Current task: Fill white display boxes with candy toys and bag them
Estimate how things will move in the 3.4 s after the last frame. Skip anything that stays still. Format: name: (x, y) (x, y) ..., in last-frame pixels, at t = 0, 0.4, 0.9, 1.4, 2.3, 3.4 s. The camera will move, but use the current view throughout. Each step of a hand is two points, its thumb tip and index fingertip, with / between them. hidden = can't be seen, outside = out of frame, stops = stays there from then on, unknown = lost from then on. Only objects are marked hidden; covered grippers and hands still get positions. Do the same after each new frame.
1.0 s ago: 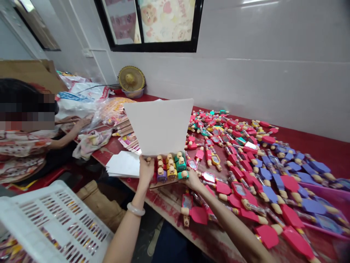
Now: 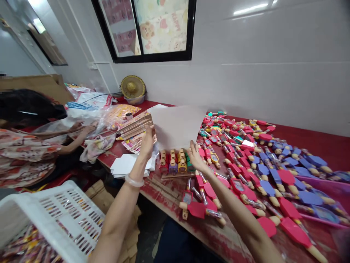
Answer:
printed display box filled with toys: (176, 144) (180, 179) (176, 161) (174, 163) (170, 182) (187, 177)
left hand: (148, 127)/(159, 130) (162, 199)/(161, 193) (159, 175)/(160, 174) (158, 178)/(160, 177) (176, 203)/(172, 210) (171, 119)/(167, 120)
right hand: (188, 149)/(189, 143) (202, 192)/(198, 187) (198, 172)/(197, 168) (178, 144)/(178, 138) (155, 171)/(155, 160) (174, 170)/(178, 153)

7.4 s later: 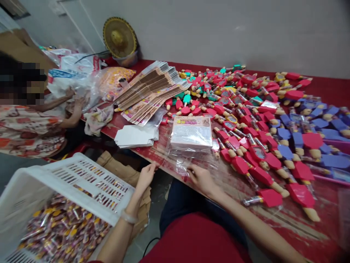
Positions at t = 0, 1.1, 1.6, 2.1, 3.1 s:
printed display box filled with toys: (191, 134) (191, 134) (191, 134) (191, 134) (200, 163)
clear plastic bag: (190, 145) (192, 146) (192, 147) (190, 144) (196, 178)
left hand: (157, 162)/(159, 166) (166, 169)/(169, 178) (170, 170)/(168, 177) (155, 160)/(147, 152) (155, 176)/(160, 177)
right hand: (190, 172)/(188, 173) (169, 177)/(169, 178) (185, 194)/(183, 196) (259, 210)/(256, 199) (243, 210)/(232, 202)

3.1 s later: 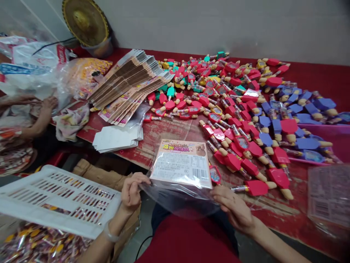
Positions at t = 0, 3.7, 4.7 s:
printed display box with white interior: hidden (130, 86) (180, 115)
left hand: (135, 183)/(141, 184) (145, 97)/(146, 99) unknown

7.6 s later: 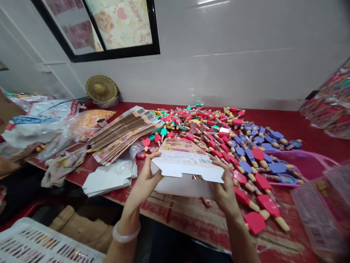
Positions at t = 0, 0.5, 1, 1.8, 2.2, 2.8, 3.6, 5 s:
printed display box with white interior: (186, 168) (186, 172) (182, 168) (153, 160) (161, 145) (170, 135) stops
brown and white cardboard insert: hidden hidden hidden hidden (103, 179) (106, 181) (157, 184) (169, 188)
left hand: (165, 169)/(161, 153) (154, 171)/(161, 156) (165, 168)/(158, 160) (148, 173)/(155, 174) (184, 183)/(184, 176) (125, 185)/(127, 183) (151, 183)/(142, 178) (161, 189)/(151, 180)
right hand: (213, 173)/(214, 162) (216, 171)/(210, 163) (204, 168)/(206, 161) (190, 174)/(192, 162) (187, 179)/(185, 175) (179, 181)/(177, 173) (169, 177)/(169, 175) (186, 175)/(186, 174)

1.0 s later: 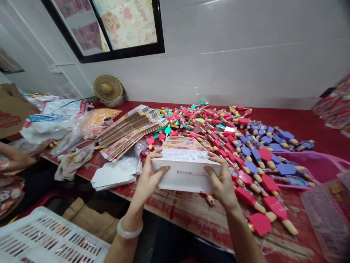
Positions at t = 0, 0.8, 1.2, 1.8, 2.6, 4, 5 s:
printed display box with white interior: (185, 164) (157, 156) (165, 142) (172, 133) stops
brown and white cardboard insert: hidden hidden (109, 175) (112, 177) (159, 179) (167, 183) (175, 158)
left hand: (168, 165)/(161, 157) (151, 169)/(159, 171) (187, 180)/(187, 173) (129, 181)/(132, 179) (155, 179)/(146, 175) (164, 186)/(154, 177) (160, 157)/(161, 156)
right hand: (207, 166)/(209, 159) (193, 171)/(195, 160) (190, 177)/(188, 172) (182, 178)/(180, 170) (172, 174)/(172, 172) (189, 172)/(189, 171) (197, 156)/(197, 158)

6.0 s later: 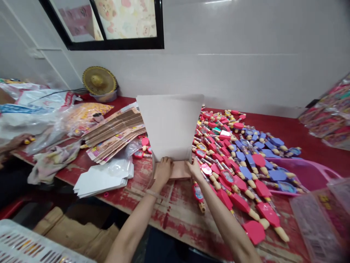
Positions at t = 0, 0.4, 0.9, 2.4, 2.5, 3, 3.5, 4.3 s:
brown and white cardboard insert: (175, 169) (171, 171) (166, 171) (166, 171) (166, 171) (166, 171) (166, 171) (172, 178)
red candy toy: (199, 194) (199, 194) (197, 192) (157, 154) (158, 155) (154, 153) (151, 151) (158, 162)
red candy toy: hidden (210, 195) (211, 192) (178, 177) (176, 177) (175, 174) (177, 172) hidden
left hand: (173, 164)/(172, 164) (180, 171)/(177, 165) (200, 198)/(190, 183) (154, 158)/(157, 160) (155, 157)/(158, 158) (158, 160)/(162, 156) (155, 151)/(153, 150) (165, 161)/(161, 161)
right hand: (186, 160)/(187, 159) (225, 173)/(225, 172) (213, 207)/(212, 198) (180, 178)/(183, 181) (178, 175)/(182, 177) (174, 175)/(179, 173) (178, 171)/(181, 172) (169, 167)/(171, 166)

